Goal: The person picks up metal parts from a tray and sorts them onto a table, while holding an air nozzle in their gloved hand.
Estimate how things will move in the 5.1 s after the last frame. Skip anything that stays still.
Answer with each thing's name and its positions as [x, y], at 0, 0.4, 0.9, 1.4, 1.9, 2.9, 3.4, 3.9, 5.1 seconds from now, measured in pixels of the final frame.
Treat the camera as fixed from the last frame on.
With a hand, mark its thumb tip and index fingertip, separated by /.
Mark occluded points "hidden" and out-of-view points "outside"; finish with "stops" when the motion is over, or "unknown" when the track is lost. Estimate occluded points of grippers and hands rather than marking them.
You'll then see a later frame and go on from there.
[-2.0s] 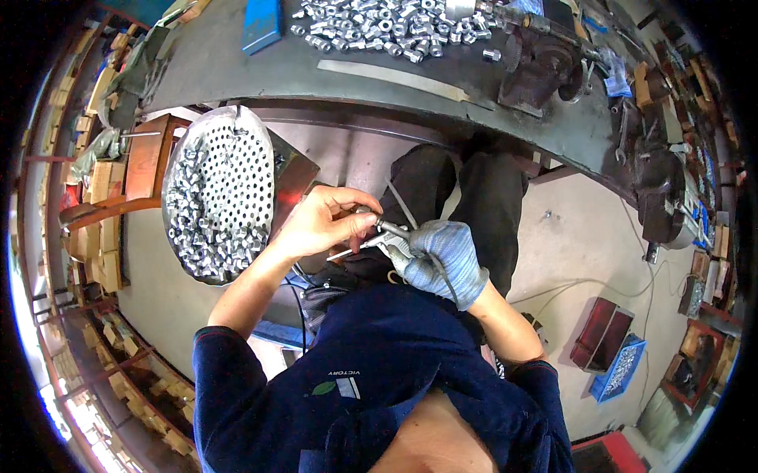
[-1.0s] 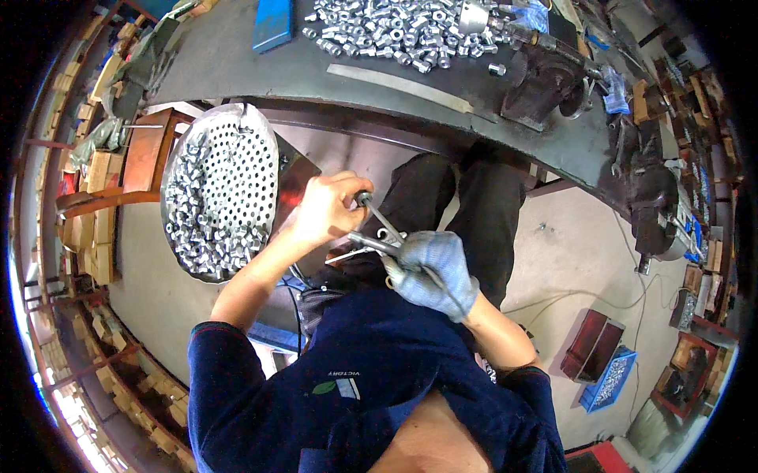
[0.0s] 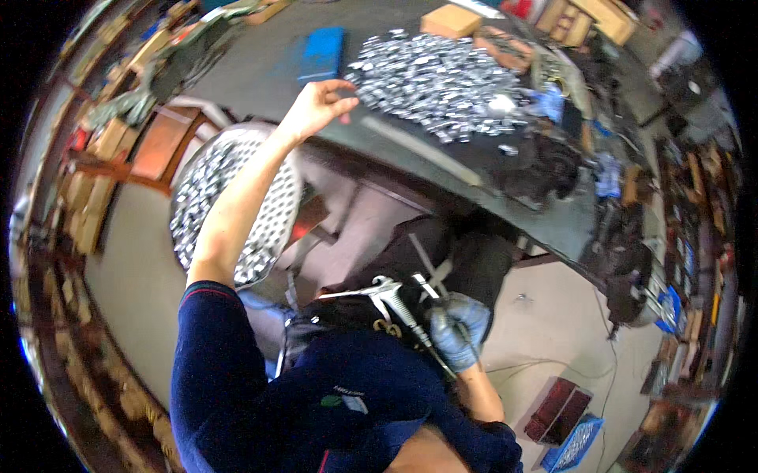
long thin metal file: [438, 283] [429, 287] [434, 290] [423, 293] [416, 293] [417, 299] [453, 287] [439, 291] [420, 290]
cylindrical metal plug gauge: [429, 290] [418, 286] [422, 288] [404, 290] [393, 285] [389, 297] [434, 281] [424, 290] [397, 283]
small silver metal fitting: hidden hidden [253, 234] [307, 227] [374, 272] [371, 244] [420, 156] hidden hidden
left hand: [354, 103]/[354, 90] [229, 241]/[234, 227] [256, 244]/[256, 234] [306, 240]/[312, 224] [370, 283]/[378, 269] [366, 249]/[377, 237] [415, 164]/[422, 148] [310, 180]/[315, 161] [267, 240]/[269, 224]
right hand: [429, 311]/[437, 317] [421, 304]/[431, 312] [427, 304]/[430, 315] [406, 313]/[421, 318] [385, 304]/[411, 314] [394, 315]/[415, 325] [432, 305]/[443, 310] [428, 310]/[438, 317] [399, 306]/[420, 313]

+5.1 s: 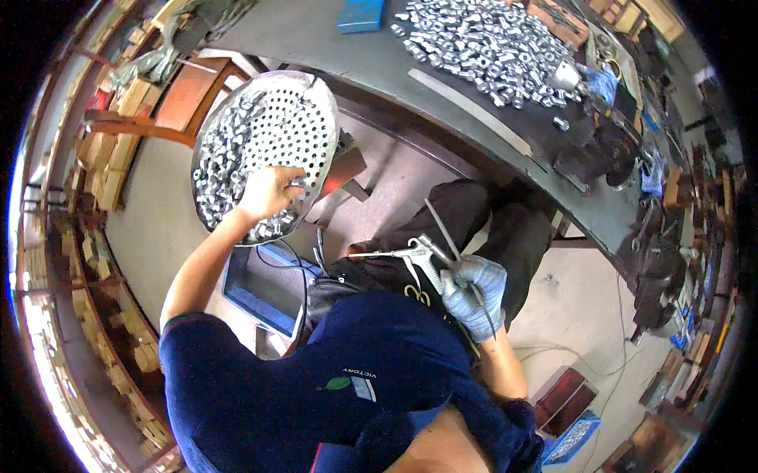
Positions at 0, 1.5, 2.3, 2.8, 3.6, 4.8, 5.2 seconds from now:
long thin metal file: [461, 260] [457, 271] [474, 263] [467, 263] [470, 268] [466, 258] [478, 259]
cylindrical metal plug gauge: [437, 251] [430, 265] [453, 256] [451, 261] [453, 262] [442, 243] [458, 248]
small silver metal fitting: [296, 182] [402, 194] [494, 13] hidden hidden hidden hidden
small silver metal fitting: hidden hidden hidden hidden [284, 198] [422, 225] [414, 188]
left hand: [297, 193]/[300, 176] [397, 197]/[414, 186] [493, 29]/[496, 10] [271, 171]/[277, 153] [286, 211]/[288, 198] [422, 242]/[437, 222] [418, 205]/[423, 188]
right hand: [436, 275]/[458, 286] [436, 291]/[451, 300] [452, 280]/[468, 294] [453, 282]/[461, 286] [456, 281]/[461, 290] [437, 265]/[458, 279] [451, 264]/[473, 287]

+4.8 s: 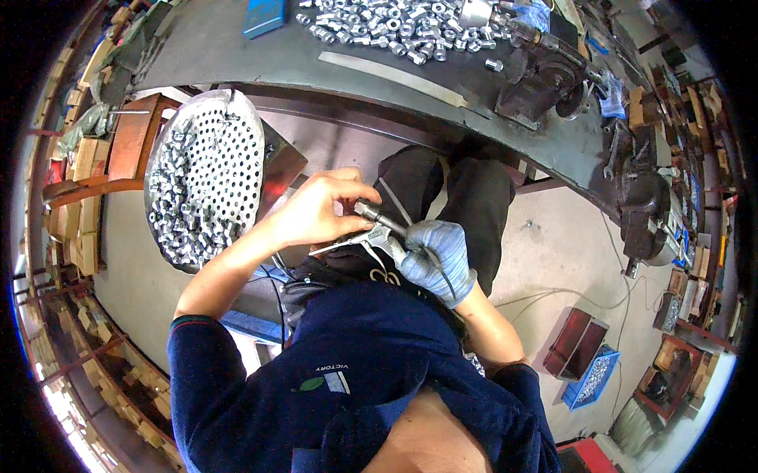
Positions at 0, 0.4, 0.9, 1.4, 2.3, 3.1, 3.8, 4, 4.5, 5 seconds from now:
long thin metal file: [416, 231] [427, 229] [405, 237] [446, 228] [451, 219] [473, 204] [462, 221] [452, 225] [432, 232] [423, 238]
cylindrical metal plug gauge: [386, 221] [403, 222] [373, 235] [421, 226] [431, 215] [456, 197] [441, 217] [429, 220] [409, 229] [401, 251]
small silver metal fitting: [361, 208] [345, 173] [355, 177] [368, 60] hidden hidden hidden hidden hidden hidden
left hand: [366, 225]/[376, 201] [354, 189]/[356, 170] [350, 186]/[361, 169] [372, 72]/[370, 56] outside [548, 44]/[560, 34] outside [210, 125]/[209, 109] [221, 230]/[212, 223] [228, 221]/[214, 216]
right hand: [387, 246]/[413, 254] [399, 242]/[429, 260] [380, 258]/[404, 267] [422, 251]/[438, 261] [431, 243]/[447, 249] [457, 222]/[471, 236] [443, 244]/[458, 252] [433, 249]/[448, 256] [410, 256]/[429, 265] [416, 272]/[428, 273]

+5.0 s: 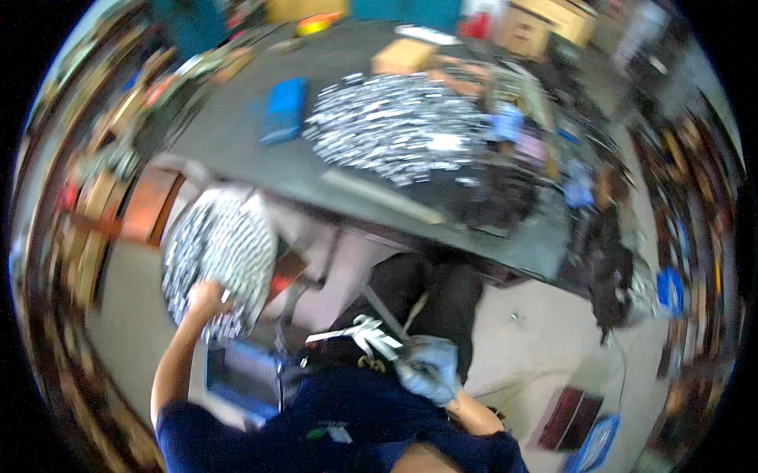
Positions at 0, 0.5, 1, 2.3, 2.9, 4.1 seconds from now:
long thin metal file: [403, 335] [400, 337] [395, 328] [402, 336] [433, 317] [407, 329]
cylindrical metal plug gauge: [385, 344] [386, 336] [371, 324] [379, 337] [413, 313] [390, 327]
small silver metal fitting: [226, 298] [321, 326] [344, 310] [352, 282] [381, 170] hidden
left hand: [238, 302]/[225, 295] [313, 318]/[324, 316] [332, 293]/[350, 310] [351, 290]/[358, 276] [380, 180]/[382, 165] [255, 296]/[256, 282]
right hand: [396, 361]/[406, 362] [389, 356]/[401, 358] [373, 346]/[395, 350] [384, 358]/[404, 361] [413, 333]/[424, 338] [394, 345]/[404, 348]

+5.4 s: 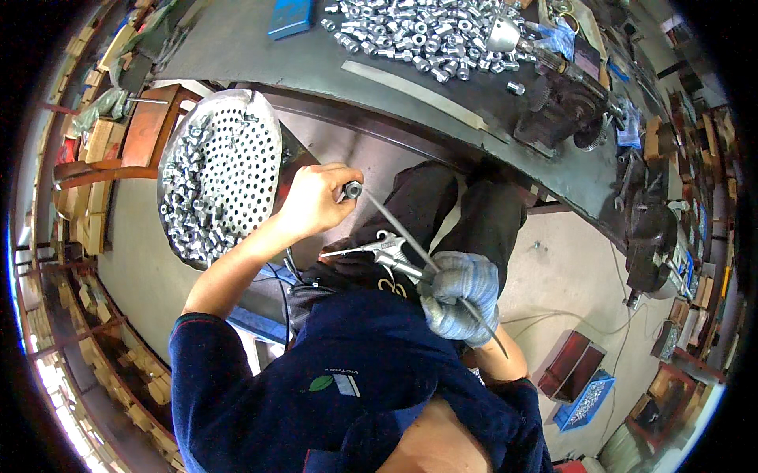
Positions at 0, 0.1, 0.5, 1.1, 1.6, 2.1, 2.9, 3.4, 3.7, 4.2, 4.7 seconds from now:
long thin metal file: [432, 265] [427, 268] [416, 242] [457, 246] [438, 250] [437, 254] [428, 248] [429, 244] [445, 252] [436, 270] [456, 238]
cylindrical metal plug gauge: [403, 267] [395, 270] [381, 227] [435, 240] [421, 250] [418, 250] [400, 238] [405, 237] [406, 237] [411, 268] [432, 230]
small silver metal fitting: [352, 189] [356, 189] [387, 199] hidden hidden hidden hidden hidden hidden hidden hidden
small silver metal fitting: hidden hidden hidden hidden [215, 213] [225, 189] [377, 222] [382, 216] [381, 219] [368, 190] [383, 131]
left hand: [352, 197]/[361, 180] [354, 198]/[364, 181] [380, 206]/[391, 190] outside [224, 217]/[225, 196] [235, 196]/[231, 193] [374, 219]/[378, 215] [385, 227]/[391, 214] [383, 229]/[393, 212] [366, 199]/[374, 184] [387, 137]/[393, 123]
right hand: [415, 294]/[442, 300] [406, 300]/[433, 302] [386, 253]/[404, 260] [435, 264]/[446, 273] [428, 270]/[438, 275] [423, 273]/[434, 276] [396, 264]/[424, 273] [399, 261]/[418, 265] [429, 238]/[422, 268] [420, 285]/[437, 298] [435, 255]/[445, 267]

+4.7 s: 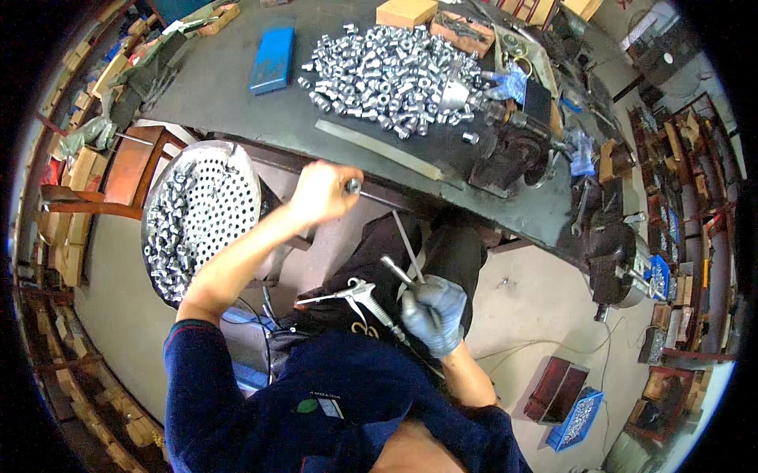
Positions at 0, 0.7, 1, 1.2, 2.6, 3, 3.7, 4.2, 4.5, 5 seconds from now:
long thin metal file: [420, 278] [423, 284] [403, 287] [404, 289] [401, 289] [403, 287] [387, 293] [424, 290] [424, 290] [415, 291]
cylindrical metal plug gauge: [399, 272] [412, 285] [391, 285] [390, 287] [376, 281] [381, 282] [361, 292] [406, 287] [407, 284] [402, 289]
small silver metal fitting: hidden hidden [191, 259] [210, 266] [352, 266] [359, 263] [350, 252] [365, 118] hidden hidden
left hand: [356, 191]/[362, 178] [253, 153]/[255, 139] [198, 268]/[193, 258] [210, 270]/[202, 269] [348, 265]/[352, 256] [363, 279]/[370, 263] [349, 259]/[358, 246] [370, 129]/[370, 114] [364, 48]/[357, 25] [200, 270]/[201, 249]
right hand: [403, 294]/[413, 304] [417, 302]/[420, 312] [397, 301]/[403, 313] [398, 304]/[406, 315] [376, 300]/[398, 308] [380, 302]/[402, 311] [364, 313]/[387, 319] [408, 308]/[416, 314] stops

